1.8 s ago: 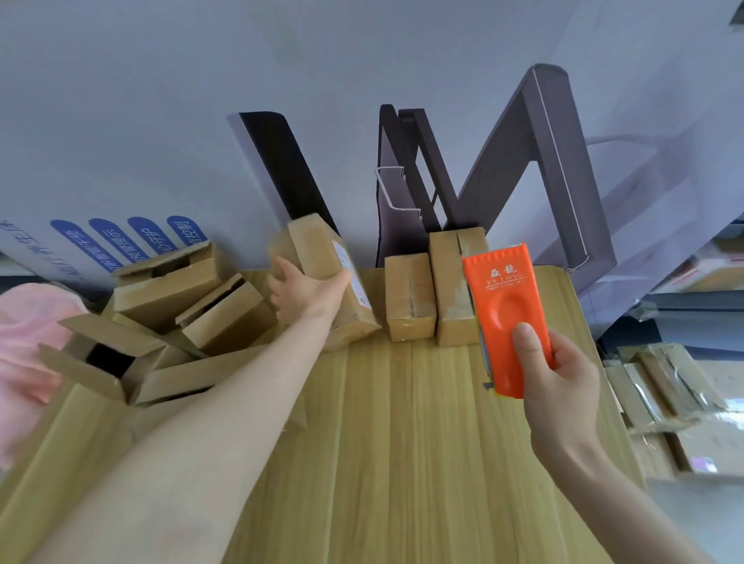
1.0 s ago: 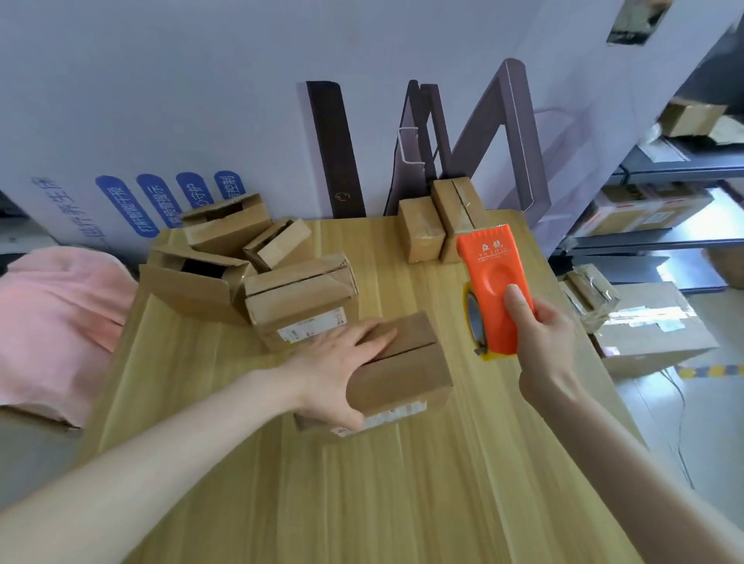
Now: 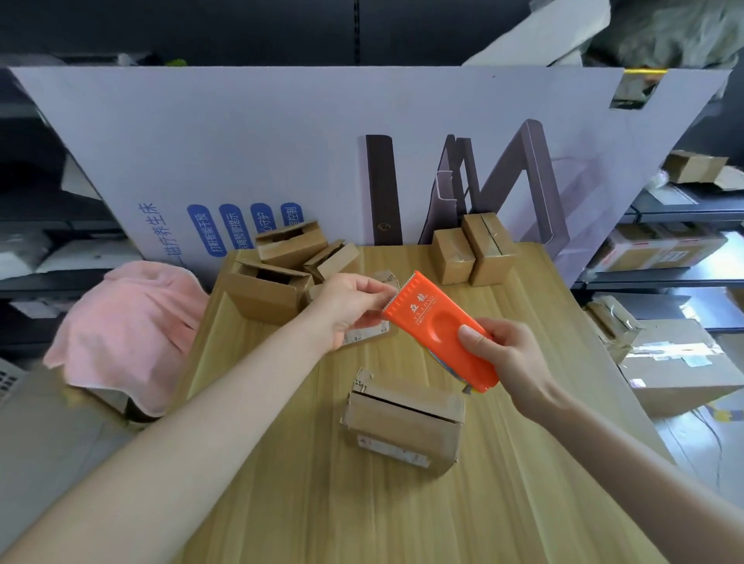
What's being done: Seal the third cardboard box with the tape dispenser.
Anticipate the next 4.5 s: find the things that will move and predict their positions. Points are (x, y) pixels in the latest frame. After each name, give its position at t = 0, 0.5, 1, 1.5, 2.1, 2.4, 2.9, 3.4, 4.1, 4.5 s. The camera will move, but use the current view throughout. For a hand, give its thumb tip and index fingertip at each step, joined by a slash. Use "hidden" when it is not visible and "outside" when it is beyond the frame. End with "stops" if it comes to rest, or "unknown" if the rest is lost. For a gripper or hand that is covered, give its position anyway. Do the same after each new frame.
orange tape dispenser: (442, 333) (472, 393) (516, 432) (499, 431) (497, 435) (495, 435) (531, 453) (509, 439) (507, 388) (504, 379)
cardboard box with narrow white label: (405, 421) (405, 421) (405, 421) (405, 421) (407, 419) (405, 416) (413, 413) (414, 412) (408, 450) (401, 465)
left hand: (399, 294)/(394, 295) (324, 323)/(328, 322) (336, 376)/(339, 374) (341, 388)/(340, 389) (361, 389)/(356, 400) (423, 384)/(424, 369) (427, 390)/(421, 395) (430, 389)/(423, 394) (393, 394)/(395, 385) (446, 328)/(457, 342)
right hand: (454, 328)/(448, 340) (478, 383)/(486, 399) (513, 418)/(527, 432) (494, 415)/(510, 430) (497, 419)/(510, 434) (497, 420)/(509, 436) (533, 445)/(540, 453) (501, 418)/(519, 425) (524, 387)/(514, 396) (516, 378)/(508, 378)

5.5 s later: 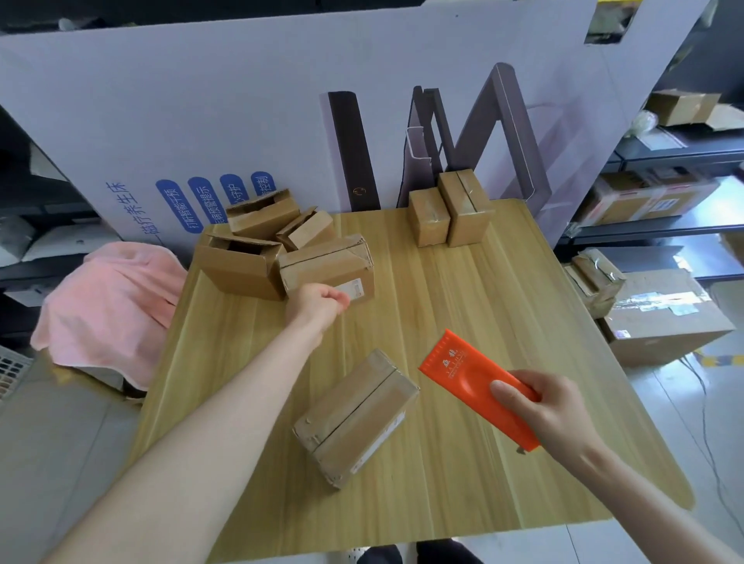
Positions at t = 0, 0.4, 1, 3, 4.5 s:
orange tape dispenser: (479, 390) (478, 426) (460, 410) (447, 349) (439, 351)
cardboard box with narrow white label: (356, 417) (356, 417) (369, 413) (416, 387) (410, 388)
left hand: (345, 304)/(350, 301) (370, 339)/(367, 341) (367, 347)/(365, 345) (395, 343)/(402, 325) (371, 350)/(362, 344)
right hand: (489, 384)/(492, 394) (485, 414)/(494, 432) (464, 397)/(478, 419) (460, 342)/(460, 370) (448, 344)/(444, 374)

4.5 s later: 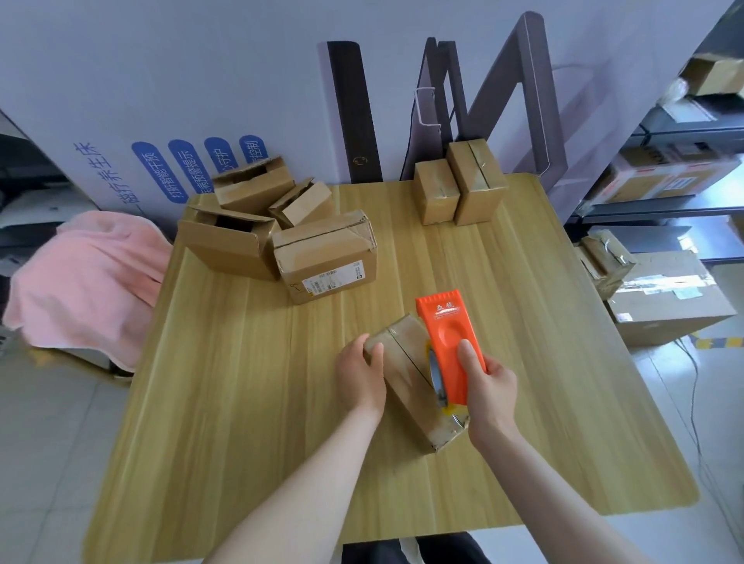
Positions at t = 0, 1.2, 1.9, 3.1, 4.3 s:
orange tape dispenser: (450, 348) (460, 334) (424, 345) (437, 363) (449, 378)
cardboard box with narrow white label: (415, 383) (361, 393) (355, 394) stops
left hand: (374, 342)/(364, 333) (353, 324)/(350, 320) (366, 287)/(374, 298) (362, 310)/(364, 299) (344, 318)/(334, 309)
right hand: (461, 341)/(455, 372) (476, 334)/(467, 342) (438, 348)/(434, 346) (450, 361)/(453, 374) (455, 367)/(469, 386)

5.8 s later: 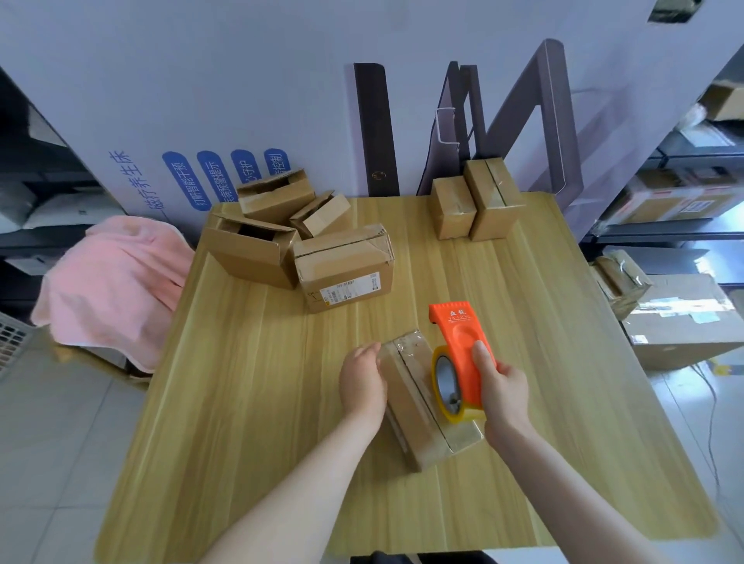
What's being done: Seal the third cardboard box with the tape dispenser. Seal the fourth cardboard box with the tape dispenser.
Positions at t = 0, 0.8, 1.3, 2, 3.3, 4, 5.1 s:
orange tape dispenser: (460, 358) (456, 359) (457, 363) (459, 363) (531, 271) (544, 243) (462, 298)
cardboard box with narrow white label: (425, 400) (421, 399) (426, 411) (418, 412) (423, 251) (432, 196) (428, 204)
cardboard box with large white label: (344, 266) (344, 266) (344, 266) (344, 266) (344, 266) (344, 266) (367, 355)
left hand: (366, 361)/(373, 338) (366, 358)/(370, 343) (389, 367)/(387, 331) (404, 359)/(410, 339) (418, 264)/(423, 271) (428, 200)/(414, 217) (396, 332)/(382, 329)
right hand: (476, 342)/(473, 373) (471, 343)/(465, 372) (474, 347)/(465, 375) (477, 348)/(467, 378) (548, 261)/(541, 289) (556, 235)/(554, 259) (479, 287)/(467, 314)

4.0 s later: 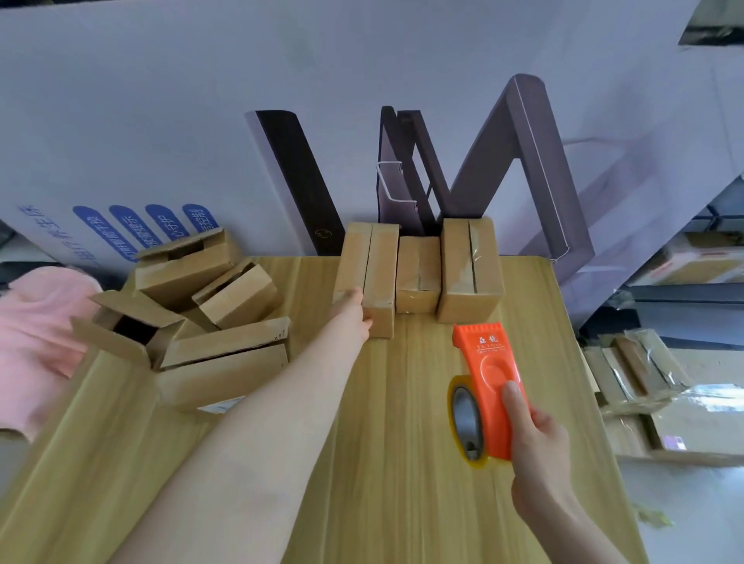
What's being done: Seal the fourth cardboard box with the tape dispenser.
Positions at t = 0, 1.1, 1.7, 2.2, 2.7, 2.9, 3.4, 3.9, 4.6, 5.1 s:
orange tape dispenser: (488, 392) (314, 516) outside outside outside outside outside outside outside outside
cardboard box with large white label: (223, 366) (208, 545) outside outside outside outside outside outside outside outside
left hand: (360, 283)/(348, 299) (251, 515)/(256, 485) (93, 523)/(130, 544) (85, 492)/(71, 517) (83, 523)/(83, 523) (92, 518)/(94, 520) (142, 519)/(144, 516) (121, 536)/(149, 544) (227, 535)/(246, 499) (236, 541)/(247, 503)
right hand: (507, 382)/(500, 424) (326, 521)/(328, 535) outside outside outside outside outside outside outside outside

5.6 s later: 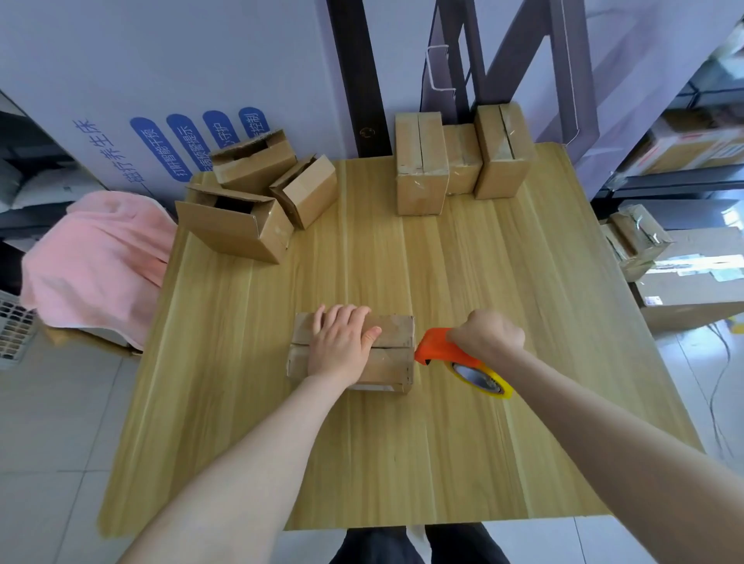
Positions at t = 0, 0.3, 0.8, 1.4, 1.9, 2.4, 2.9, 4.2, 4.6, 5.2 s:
orange tape dispenser: (462, 359) (447, 329) (446, 311) (422, 320) (510, 376) (496, 382) (465, 374) (455, 344) (462, 341) (455, 341)
cardboard box with large white label: (351, 351) (355, 372) (364, 389) (364, 389) (364, 389) (364, 389) (364, 389) (414, 381) (422, 385) (416, 383)
left hand: (374, 322)/(365, 312) (351, 345)/(338, 332) (366, 239)/(382, 260) (361, 248)/(373, 266) (332, 266)/(341, 276) (356, 305)/(356, 309) (353, 310)/(330, 304) (362, 344)/(347, 329) (394, 333)/(402, 319) (401, 330)/(409, 323)
right hand: (460, 332)/(469, 340) (460, 326)/(462, 343) (468, 315)/(459, 311) (445, 324)/(446, 328) (518, 371)/(524, 377) (498, 366)/(517, 389) (470, 360)/(488, 379) (472, 330)/(467, 369) (486, 321)/(477, 355) (475, 325)/(470, 361)

